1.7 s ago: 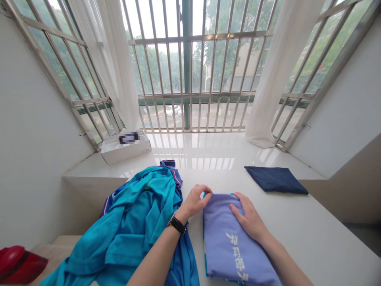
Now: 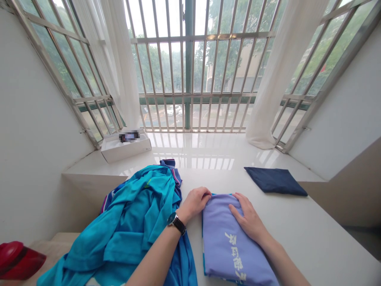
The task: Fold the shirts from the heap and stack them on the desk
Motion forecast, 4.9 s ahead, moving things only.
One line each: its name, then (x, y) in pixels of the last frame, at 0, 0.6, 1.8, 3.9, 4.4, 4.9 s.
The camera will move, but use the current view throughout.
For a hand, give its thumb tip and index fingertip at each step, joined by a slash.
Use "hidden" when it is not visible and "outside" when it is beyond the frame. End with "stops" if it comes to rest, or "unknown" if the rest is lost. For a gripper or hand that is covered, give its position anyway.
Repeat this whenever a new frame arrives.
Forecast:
folded lavender shirt with white lettering: (232, 239) (235, 239) (238, 249) (309, 240) (313, 244) outside
navy shirt with patterned sleeves: (275, 180) (275, 180) (275, 180) (273, 179) (277, 174) (333, 184)
left hand: (210, 196)/(213, 197) (211, 195)/(213, 196) (238, 241)/(229, 215) outside/(314, 233) outside/(314, 234) (300, 206)/(252, 172)
right hand: (232, 205)/(231, 196) (232, 205)/(231, 195) (234, 212)/(229, 200) (286, 184)/(297, 189) (285, 168)/(287, 171) (341, 154)/(337, 149)

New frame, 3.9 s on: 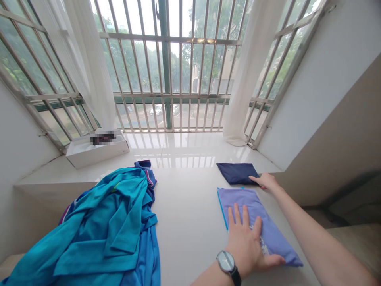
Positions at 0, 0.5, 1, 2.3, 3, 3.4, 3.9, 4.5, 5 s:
folded lavender shirt with white lettering: (253, 222) (254, 224) (254, 235) stops
navy shirt with patterned sleeves: (238, 173) (238, 168) (256, 173) (215, 204) (214, 254) (198, 254) (181, 215) (185, 236) (178, 237)
left hand: (287, 261)/(261, 216) (287, 259)/(261, 216) (242, 194)/(211, 168) (219, 261)/(225, 269) (178, 209)/(188, 162) (185, 220)/(202, 175) (184, 185)/(186, 174) (148, 227)/(151, 210) (132, 235)/(150, 228)
right hand: (249, 177)/(257, 179) (246, 163)/(248, 165) (267, 149)/(268, 145) (211, 153)/(218, 145) (200, 171)/(193, 167) (192, 183)/(187, 174) (193, 233)/(192, 218) (201, 215)/(202, 210) (221, 241)/(201, 235)

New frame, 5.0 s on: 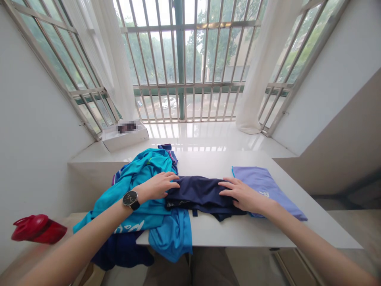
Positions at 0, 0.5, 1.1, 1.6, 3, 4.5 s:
navy shirt with patterned sleeves: (202, 195) (206, 194) (210, 185) (210, 187) (194, 184) (195, 185)
left hand: (166, 193)/(180, 189) (174, 177)/(177, 177) (188, 180)/(190, 176) (192, 205)/(194, 186) (199, 190)/(201, 185) (194, 194)/(193, 183)
right hand: (237, 201)/(220, 197) (229, 181)/(226, 183) (238, 170)/(237, 171) (240, 186)/(244, 190) (210, 198)/(206, 196) (199, 159)/(198, 157)

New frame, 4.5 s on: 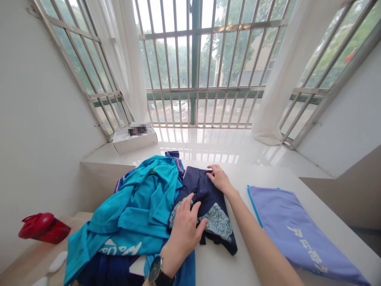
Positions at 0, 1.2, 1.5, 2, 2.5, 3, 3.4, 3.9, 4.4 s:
left hand: (201, 217)/(200, 203) (214, 206)/(215, 200) (221, 205)/(222, 199) (215, 214)/(216, 205) (210, 216)/(213, 208) (206, 210)/(209, 208) (204, 212)/(206, 210) (205, 214)/(207, 211) (204, 210)/(205, 211)
right hand: (209, 173)/(207, 169) (219, 202)/(216, 198) (222, 199)/(218, 196) (216, 192)/(211, 191) (212, 177)/(208, 173) (208, 171)/(206, 170) (206, 170)/(205, 171) (206, 169)/(207, 170) (205, 167)/(204, 168)

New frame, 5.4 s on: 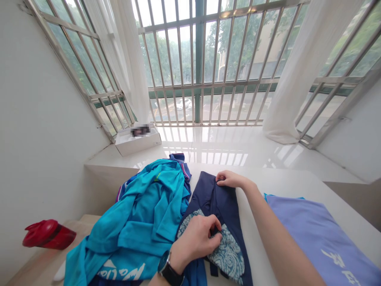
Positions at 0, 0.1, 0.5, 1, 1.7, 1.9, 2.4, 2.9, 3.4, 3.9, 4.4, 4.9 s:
navy shirt with patterned sleeves: (216, 219) (221, 222) (224, 224) (223, 223) (221, 223) (221, 222) (227, 230) (226, 228) (235, 269) outside (228, 239) (226, 228)
left hand: (220, 237)/(222, 234) (223, 243)/(225, 239) (224, 243)/(227, 240) (223, 239)/(223, 240) (221, 241)/(219, 238) (222, 241)/(219, 237) (235, 249)/(233, 239) (232, 262)/(232, 226) outside outside (204, 214)/(202, 214) (203, 207)/(201, 194)
right hand: (219, 186)/(217, 184) (225, 189)/(224, 187) (231, 191)/(231, 190) (225, 187)/(226, 187) (223, 186)/(224, 185) (222, 186)/(223, 185) (225, 183)/(224, 178) (234, 247)/(230, 221) outside outside (255, 235)/(254, 232) (255, 238)/(258, 218)

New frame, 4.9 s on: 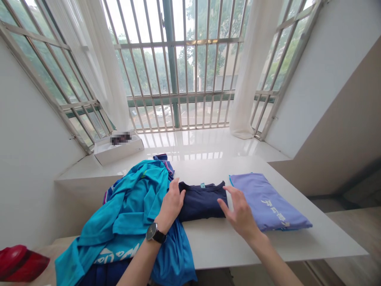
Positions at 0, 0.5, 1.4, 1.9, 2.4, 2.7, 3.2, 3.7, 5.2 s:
folded lavender shirt with white lettering: (267, 201) (267, 201) (267, 201) (267, 201) (267, 201) (267, 201) (259, 217) (262, 186) (261, 177)
navy shirt with patterned sleeves: (201, 201) (202, 198) (273, 195) (268, 195) (272, 199) (266, 201) (271, 199) (265, 171) (264, 165)
teal long-sleeved shirt: (124, 214) (124, 214) (124, 214) (124, 214) (124, 214) (124, 214) (124, 214) (124, 214) (152, 217)
left hand: (184, 190)/(182, 181) (200, 218)/(199, 198) (250, 167)/(247, 168) (263, 174)/(259, 172) (277, 199)/(263, 180) (271, 204)/(251, 181) (237, 213)/(225, 191) (204, 213)/(201, 196) (252, 242)/(250, 238)
right hand: (219, 200)/(220, 187) (215, 210)/(207, 197) (295, 184)/(294, 182) (289, 203)/(291, 203) (282, 190)/(280, 183) (258, 188)/(260, 180) (242, 196)/(252, 181) (246, 172)/(254, 163) (200, 197)/(196, 195)

